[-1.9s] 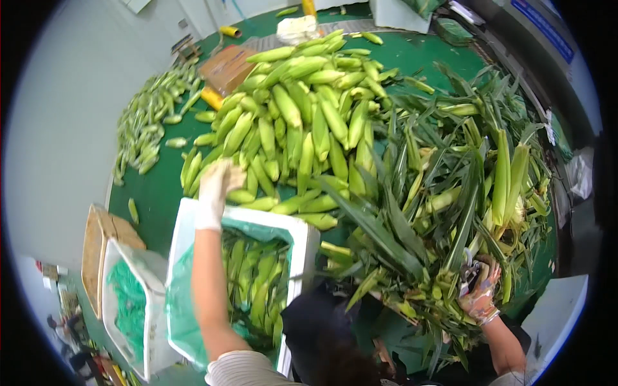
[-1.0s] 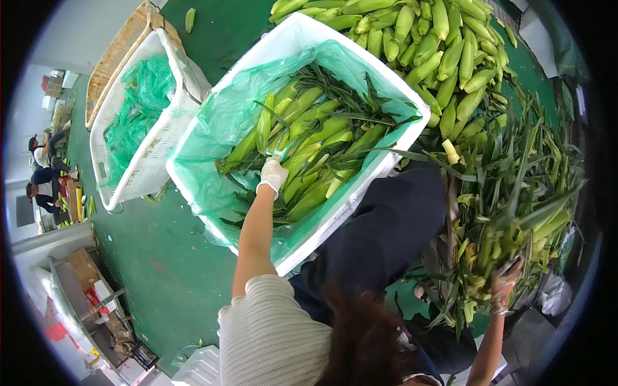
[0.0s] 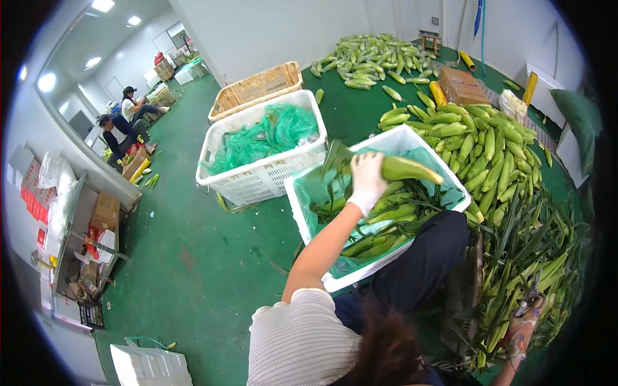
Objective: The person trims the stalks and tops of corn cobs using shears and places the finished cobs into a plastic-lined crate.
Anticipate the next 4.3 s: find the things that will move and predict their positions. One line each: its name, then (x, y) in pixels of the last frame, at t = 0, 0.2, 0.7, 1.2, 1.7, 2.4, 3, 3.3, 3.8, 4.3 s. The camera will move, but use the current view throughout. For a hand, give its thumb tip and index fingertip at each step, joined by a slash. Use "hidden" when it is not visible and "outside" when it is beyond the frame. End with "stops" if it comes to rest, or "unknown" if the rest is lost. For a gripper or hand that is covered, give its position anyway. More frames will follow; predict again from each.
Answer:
green corn cob: (391, 168) (464, 167) (533, 290) (539, 276) (532, 264) (529, 260) (526, 264) (529, 267) (528, 265) (525, 272)
left hand: (382, 177)/(382, 160) (447, 157)/(460, 142) (546, 269)/(551, 268) (536, 265)/(536, 252) (541, 243)/(530, 231) (536, 240)/(526, 233) (535, 240)/(523, 238) (540, 242)/(526, 242) (539, 234)/(524, 235) (542, 240)/(532, 235)
right hand: (519, 308)/(542, 293) (530, 295)/(543, 286) (544, 300)/(541, 286) (526, 299)/(544, 298) (521, 301)/(537, 291) (519, 302)/(534, 294) (523, 307)/(535, 300) (521, 309)/(534, 302) (519, 305)/(535, 297) (521, 297)/(537, 296)

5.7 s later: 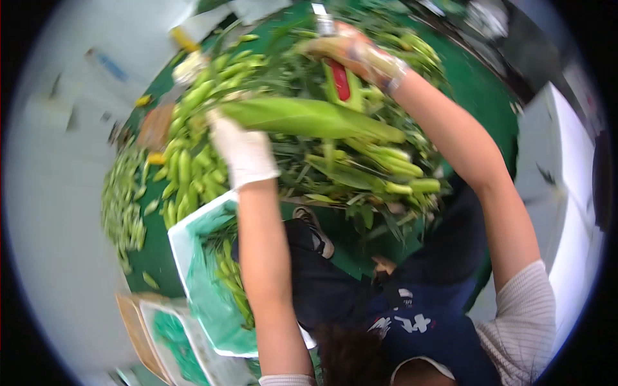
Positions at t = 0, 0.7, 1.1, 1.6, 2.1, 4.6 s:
red-handled shears: (331, 53) (366, 127) (404, 166) (379, 116) (442, 73) hidden
green corn cob: (295, 118) (308, 93) (285, 106) (303, 112) (239, 146) (277, 118)
left hand: (212, 108)/(230, 95) (228, 111)/(249, 98) (206, 121)/(226, 104) (220, 114)/(240, 100) (179, 146)/(189, 132) (213, 103)/(237, 101)
right hand: (308, 43)/(318, 43) (347, 123)/(350, 133) (393, 180)/(402, 168) (361, 127)/(368, 112) (428, 66)/(428, 64) (410, 40)/(407, 25)

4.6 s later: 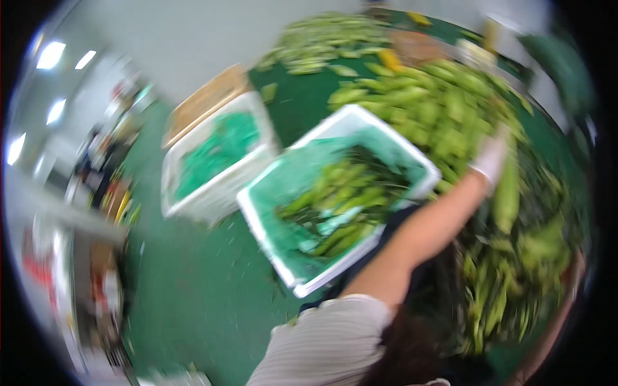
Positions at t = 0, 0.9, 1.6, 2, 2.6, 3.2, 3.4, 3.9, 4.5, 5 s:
red-handled shears: hidden (511, 277) (506, 286) (523, 296) (511, 290) (535, 310) (523, 310) (498, 328) (465, 302) (508, 251)
green corn cob: (506, 188) (487, 232) (503, 249) (470, 123) hidden hidden hidden hidden hidden hidden
green corn cob: hidden hidden hidden hidden hidden hidden hidden (355, 212) (393, 116) (518, 196)
left hand: (501, 126)/(500, 142) (501, 245)/(512, 233) (514, 254)/(515, 247) (461, 91)/(463, 97) (415, 66)/(416, 71) (354, 204)/(352, 196) (366, 204)/(363, 194) (359, 210)/(355, 196) (372, 71)/(377, 76) (507, 141)/(510, 147)
right hand: (571, 254)/(579, 244) (501, 279)/(505, 274) (499, 287)/(503, 277) (516, 291)/(516, 294) (502, 289)/(509, 282) (533, 299)/(545, 292) (512, 311)/(529, 300) (490, 322)/(509, 314) (449, 307)/(478, 283) (503, 246)/(502, 248)

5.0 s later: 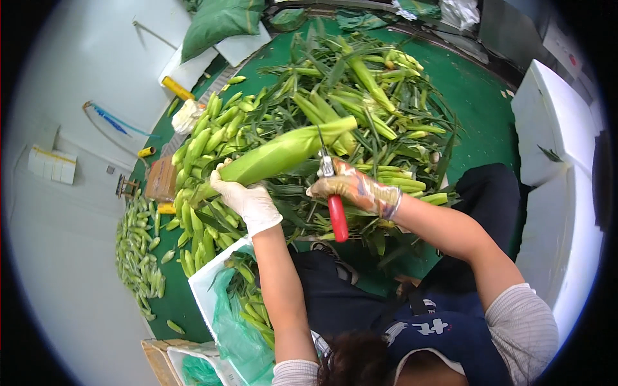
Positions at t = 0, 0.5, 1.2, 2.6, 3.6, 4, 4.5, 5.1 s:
red-handled shears: (328, 179) (381, 156) (337, 95) (391, 162) (388, 160) (399, 137) (391, 105) (364, 114)
green corn cob: (273, 156) (270, 144) (326, 136) (330, 194) (198, 191) hidden hidden hidden
green corn cob: hidden hidden hidden hidden hidden (255, 274) (255, 274) (247, 309)
left hand: (210, 168)/(218, 163) (208, 131)/(229, 124) (303, 103)/(310, 103) (330, 188)/(349, 190) (185, 202)/(191, 196) (206, 301)/(211, 300) (280, 305)/(276, 303) (234, 297)/(228, 299)
right hand: (315, 194)/(327, 181) (370, 167)/(388, 147) (314, 108)/(331, 85) (391, 187)/(375, 164) (386, 174)/(384, 148) (400, 142)/(394, 120) (395, 119)/(389, 91) (364, 122)/(360, 98)

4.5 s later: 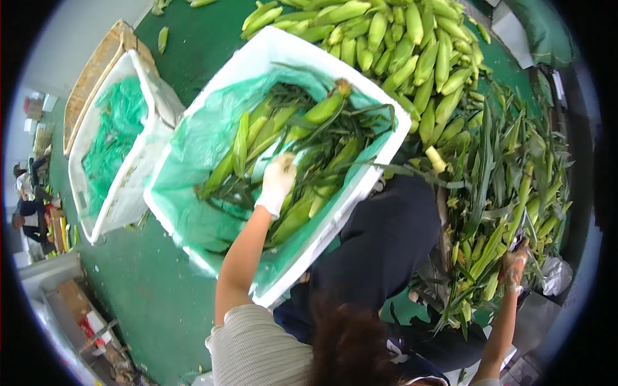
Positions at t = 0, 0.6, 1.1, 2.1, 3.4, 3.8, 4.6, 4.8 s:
red-handled shears: (517, 241) (514, 218) (482, 205) (515, 249) (530, 280) (552, 256) (538, 255) (516, 287)
green corn cob: (319, 114) (271, 127) outside (526, 146) (518, 188) (506, 148) (542, 232) (526, 206)
left hand: (293, 165)/(293, 159) (289, 107)/(275, 94) outside (524, 85)/(501, 87) (536, 115)/(534, 127) (521, 66)/(517, 77) (543, 243)/(546, 224) (526, 220)/(532, 203)
right hand: (507, 247)/(526, 238) (509, 219)/(525, 214) (477, 218)/(488, 209) (509, 252)/(509, 237) (522, 279)/(538, 262) (550, 258)/(558, 266) (536, 259)/(535, 252) (509, 294)/(517, 282)

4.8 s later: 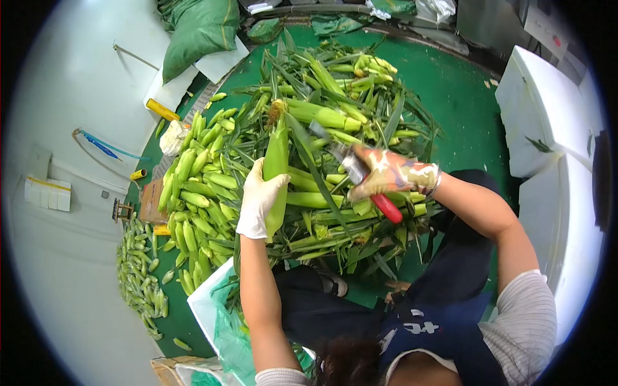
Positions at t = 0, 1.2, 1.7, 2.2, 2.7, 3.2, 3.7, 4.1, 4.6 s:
red-handled shears: (357, 174) (334, 174) (365, 174) (375, 150) (377, 152) (312, 236) (349, 150) (363, 172) (339, 167)
green corn cob: (275, 179) (282, 217) (216, 215) hidden hidden hidden hidden hidden hidden
green corn cob: (301, 337) (301, 337) (301, 337) (301, 337) (292, 327) (145, 282) (291, 147) (275, 156) (265, 160)
left hand: (286, 177)/(277, 163) (263, 214)/(306, 209) (200, 211)/(205, 210) (210, 299)/(216, 299) (316, 332)/(305, 329) (173, 279)/(160, 281) (280, 169)/(271, 145) (251, 174)/(250, 148) (259, 185)/(240, 176)
right hand: (353, 196)/(358, 166) (333, 202)/(325, 189) (363, 201)/(365, 187) (377, 162)/(379, 161) (376, 165)/(374, 157) (316, 252)/(299, 216) (332, 166)/(344, 153) (366, 187)/(365, 169) (333, 183)/(336, 142)

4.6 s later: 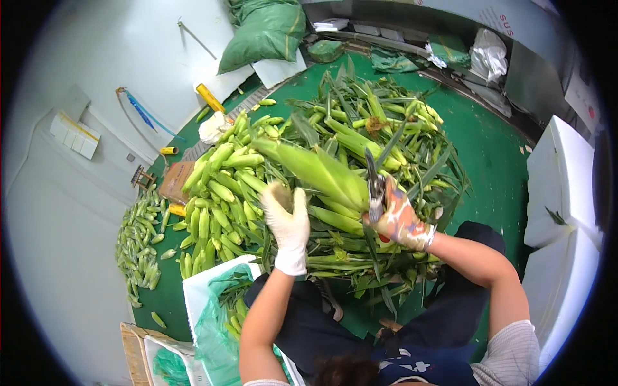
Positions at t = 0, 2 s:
green corn cob: (317, 174) (268, 205)
left hand: (299, 195)/(284, 182) (232, 195)/(249, 183)
right hand: (366, 211)/(379, 175) (351, 129)/(341, 126)

